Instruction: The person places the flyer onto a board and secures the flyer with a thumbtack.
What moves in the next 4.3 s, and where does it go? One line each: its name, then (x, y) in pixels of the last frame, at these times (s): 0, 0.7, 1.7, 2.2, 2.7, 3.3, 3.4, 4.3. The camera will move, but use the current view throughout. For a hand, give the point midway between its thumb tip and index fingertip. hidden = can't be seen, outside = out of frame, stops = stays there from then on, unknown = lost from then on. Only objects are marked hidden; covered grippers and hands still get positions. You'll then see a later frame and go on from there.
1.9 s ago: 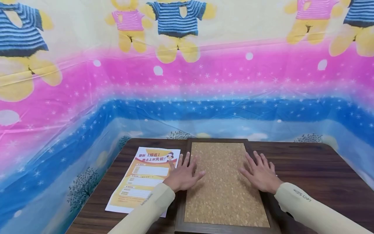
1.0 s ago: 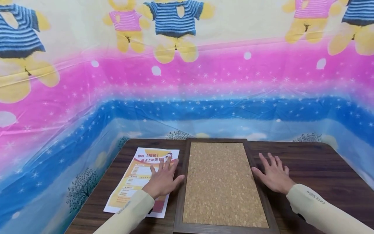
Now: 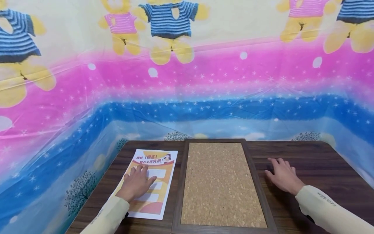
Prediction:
orange and white printed flyer: (144, 181) (144, 181) (144, 181) (144, 181) (143, 181) (146, 180) (147, 180) (145, 173)
left hand: (150, 169) (136, 174) (127, 182) (126, 181) (125, 179) (117, 180) (118, 180) (117, 169)
right hand: (259, 163) (262, 168) (265, 172) (265, 173) (266, 174) (267, 173) (266, 173) (264, 169)

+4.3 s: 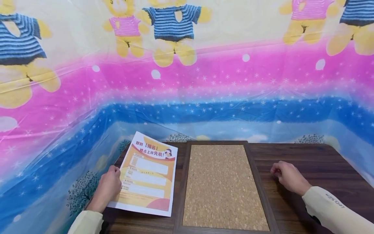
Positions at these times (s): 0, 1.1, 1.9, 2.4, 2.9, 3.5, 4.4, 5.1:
orange and white printed flyer: (147, 174) (165, 167) (184, 174) (194, 179) (203, 181) (212, 182) (218, 180) (219, 179)
small thumbtack: (271, 174) (270, 158) (270, 158) (269, 158) (268, 158) (267, 158) (265, 157) (260, 157)
left hand: (119, 169) (134, 162) (157, 164) (167, 169) (175, 173) (182, 176) (192, 181) (193, 186)
right hand: (266, 172) (265, 158) (265, 158) (265, 159) (264, 158) (263, 158) (260, 157) (255, 156)

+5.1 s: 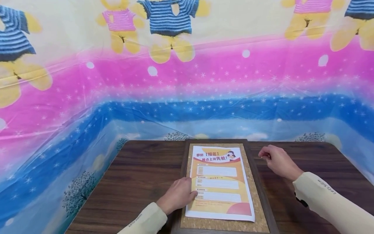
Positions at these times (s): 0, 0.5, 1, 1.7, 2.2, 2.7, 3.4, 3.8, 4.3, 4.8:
small thumbtack: (259, 156) (262, 157) (260, 157) (249, 154) (234, 150) (226, 147) (220, 145) (220, 148) stops
right hand: (255, 156) (258, 157) (256, 157) (244, 154) (229, 151) (221, 147) (214, 145) stops

